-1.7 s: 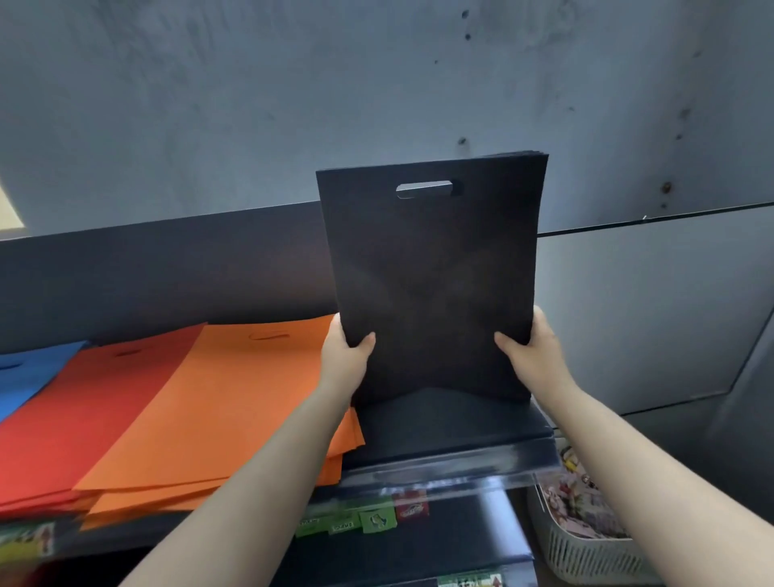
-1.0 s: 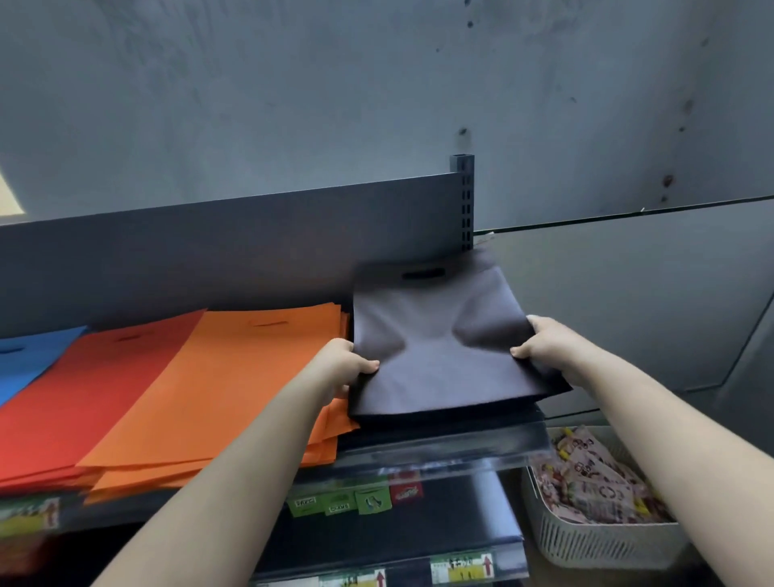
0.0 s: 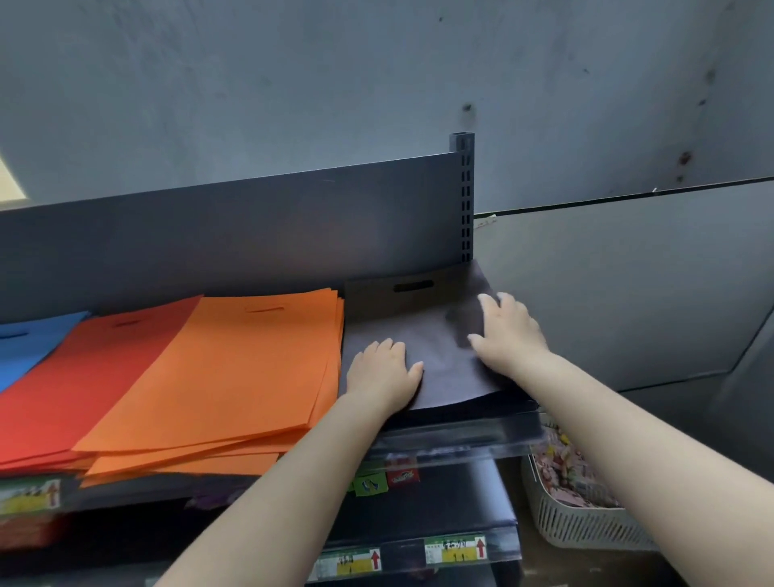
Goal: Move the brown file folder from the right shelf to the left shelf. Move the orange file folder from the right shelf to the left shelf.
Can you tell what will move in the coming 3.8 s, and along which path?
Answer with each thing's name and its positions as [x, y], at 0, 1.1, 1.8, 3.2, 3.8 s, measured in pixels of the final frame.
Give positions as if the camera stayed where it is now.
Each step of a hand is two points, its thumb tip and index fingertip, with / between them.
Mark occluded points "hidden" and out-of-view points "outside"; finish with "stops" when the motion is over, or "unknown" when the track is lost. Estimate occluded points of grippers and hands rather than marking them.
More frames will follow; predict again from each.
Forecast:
stack of dark brown bags: [429, 335] [93, 370] stops
stack of orange bags: [230, 375] [230, 375] [212, 377] [234, 371] [241, 340]
left hand: [419, 357]/[401, 350] [253, 404]/[254, 381] [204, 373]/[200, 384] [168, 386]/[187, 384] [144, 381]/[152, 377]
right hand: [475, 335]/[487, 304] [272, 384]/[280, 372] [309, 332]/[319, 333] [275, 347]/[291, 362] [285, 341]/[284, 320]

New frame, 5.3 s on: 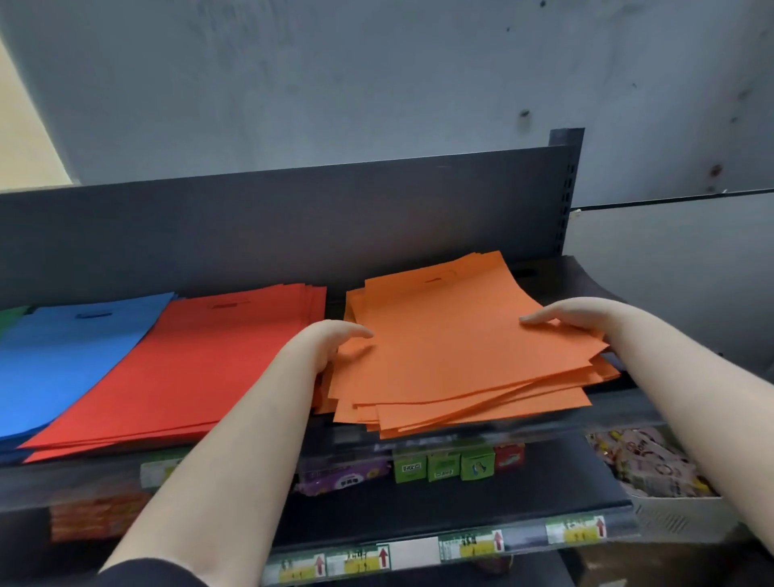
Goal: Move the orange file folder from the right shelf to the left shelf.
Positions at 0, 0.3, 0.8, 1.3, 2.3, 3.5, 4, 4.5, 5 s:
stack of orange bags: [453, 343] [449, 320] [396, 233] [376, 227] [379, 209] [394, 238] [401, 239] [402, 251] [400, 249]
left hand: [377, 335]/[345, 338] [377, 312]/[370, 308] [331, 238]/[324, 226] [306, 244]/[334, 256] [300, 175]/[277, 158] [341, 249]/[333, 245] [332, 154]/[249, 86] [310, 149]/[286, 121] [326, 204]/[318, 192]
right hand: [516, 325]/[528, 336] [513, 301]/[508, 285] [452, 246]/[455, 221] [376, 161]/[358, 142] [435, 165]/[438, 146] [444, 261]/[449, 237] [462, 172]/[542, 51] [470, 152]/[507, 106] [459, 194]/[464, 168]

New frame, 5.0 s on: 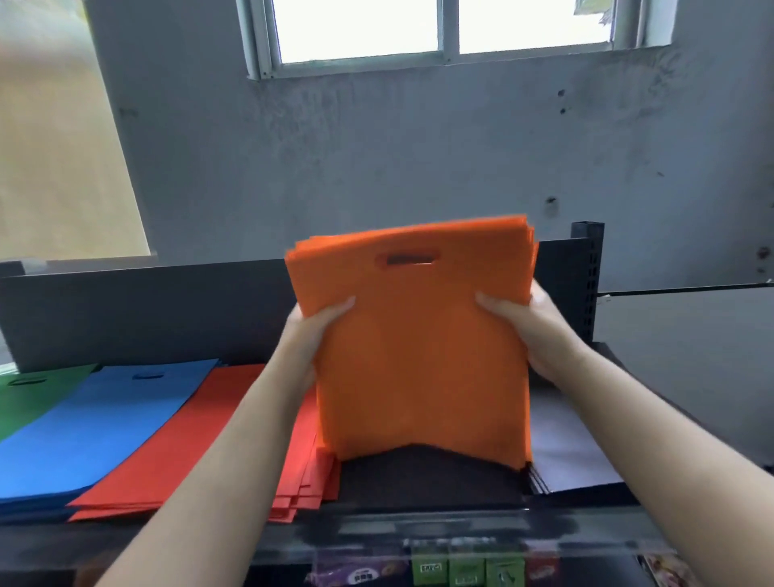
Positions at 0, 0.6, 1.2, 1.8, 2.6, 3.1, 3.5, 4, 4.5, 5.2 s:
stack of orange bags: [420, 341] [417, 333] [419, 340] [416, 341] [414, 326] [418, 345] [420, 346] [417, 342] [417, 324] [423, 334]
left hand: [356, 300]/[350, 286] [362, 361]/[357, 360] [349, 251]/[299, 209] [342, 242]/[333, 227] [359, 311]/[361, 302] [348, 265]/[288, 209] [351, 256]/[332, 231] [367, 366]/[358, 356] [356, 342]/[355, 335] [364, 348]/[366, 339]
right hand: [474, 294]/[479, 272] [468, 367]/[474, 351] [485, 265]/[542, 195] [475, 253]/[496, 210] [466, 318]/[463, 299] [482, 271]/[535, 189] [480, 263]/[501, 233] [464, 360]/[473, 342] [473, 345]/[477, 334] [471, 368]/[473, 350]

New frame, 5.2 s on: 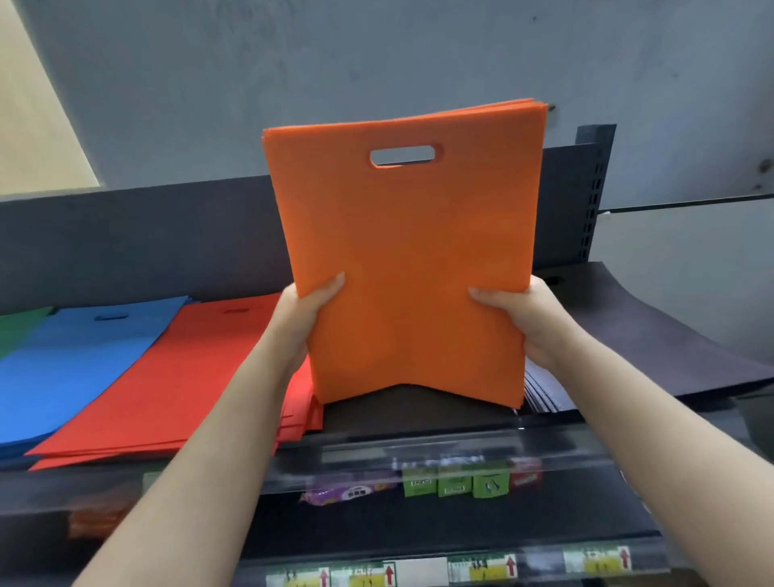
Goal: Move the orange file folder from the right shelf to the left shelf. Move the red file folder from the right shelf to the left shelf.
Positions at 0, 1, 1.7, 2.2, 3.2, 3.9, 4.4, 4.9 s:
stack of orange bags: [411, 254] [408, 331] [402, 350] [407, 347] [389, 355] stops
stack of red bags: [193, 375] [193, 375] [193, 375] [193, 375] [193, 375] [166, 375] [174, 380] [167, 369]
left hand: [344, 271]/[346, 263] [358, 337]/[348, 341] [344, 349]/[326, 339] [348, 343]/[327, 329] [238, 392]/[237, 378] [221, 371]/[227, 370] [178, 358]/[188, 354] [182, 359]/[193, 353]
right hand: [464, 289]/[467, 270] [453, 335]/[455, 327] [496, 347]/[486, 334] [462, 343]/[464, 321] [279, 391]/[285, 370] [309, 375]/[303, 363] [275, 440]/[300, 386] [238, 341]/[262, 358]

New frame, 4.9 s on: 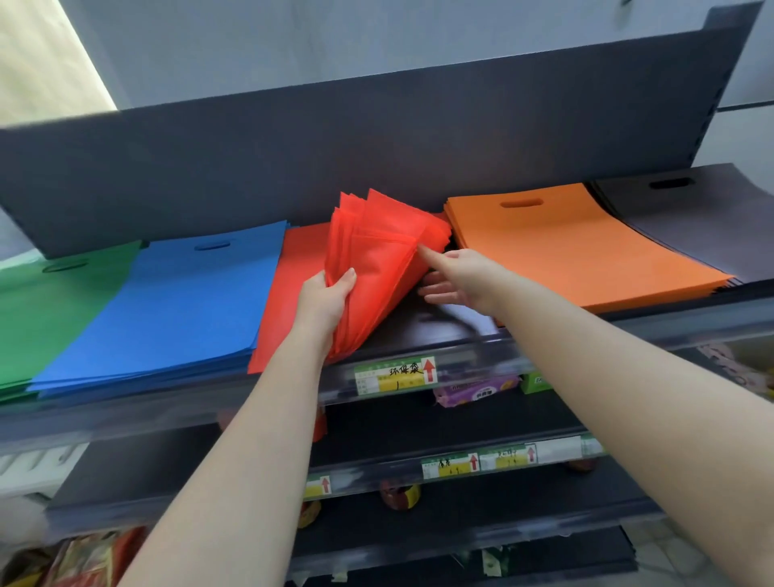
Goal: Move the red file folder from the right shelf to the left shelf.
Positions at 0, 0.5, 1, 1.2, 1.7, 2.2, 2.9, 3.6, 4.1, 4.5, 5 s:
stack of red bags: [357, 276] [365, 273] [383, 247] [405, 215] [405, 199] [380, 169] [372, 165] [376, 170] [379, 171] [376, 176] [372, 168]
left hand: [352, 270]/[351, 266] [400, 284]/[400, 311] [352, 275]/[350, 267] [329, 262]/[301, 250] [330, 219]/[314, 204] [283, 147]/[258, 117] [314, 145]/[307, 125] [270, 65]/outside [267, 54]/[226, 4] [260, 48]/[204, 5] [291, 153]/[277, 138]
right hand: [409, 248]/[419, 268] [420, 225]/[424, 261] [434, 257]/[437, 241] [471, 219]/[471, 202] [490, 216]/[485, 195] [441, 139]/[452, 109] [418, 123]/[421, 84] [449, 61]/outside [443, 66]/outside [441, 48]/outside [437, 151]/[445, 129]

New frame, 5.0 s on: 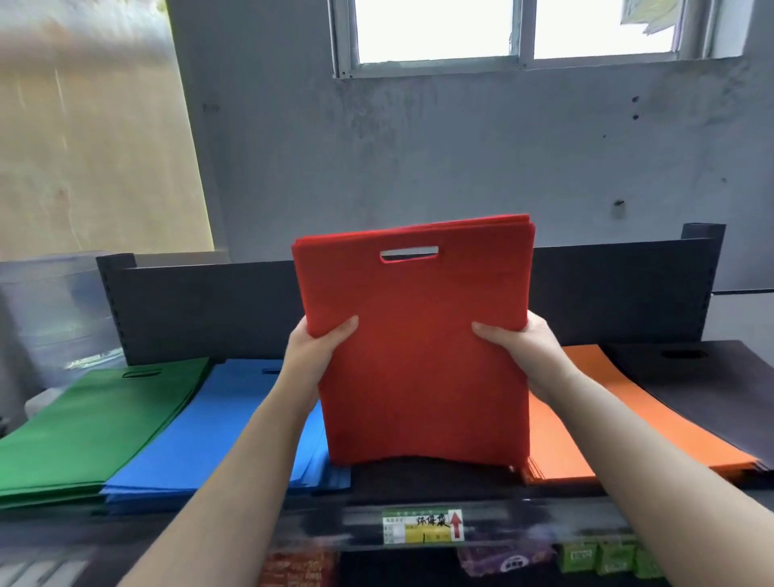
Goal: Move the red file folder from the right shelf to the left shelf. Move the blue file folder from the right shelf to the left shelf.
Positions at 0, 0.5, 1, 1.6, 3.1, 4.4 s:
stack of red bags: [420, 341] [420, 353] [418, 358] [408, 420] [411, 409] [411, 409]
stack of blue bags: [218, 421] [218, 421] [218, 421] [218, 421] [218, 421] [234, 433]
left hand: [358, 319]/[349, 308] [363, 382]/[358, 372] [350, 387]/[340, 371] [353, 408]/[345, 404] [266, 455]/[267, 443] [244, 424]/[237, 428]
right hand: [468, 327]/[475, 311] [464, 386]/[475, 361] [476, 395]/[498, 362] [463, 420]/[473, 406] [291, 476]/[299, 441] [309, 504]/[304, 446]

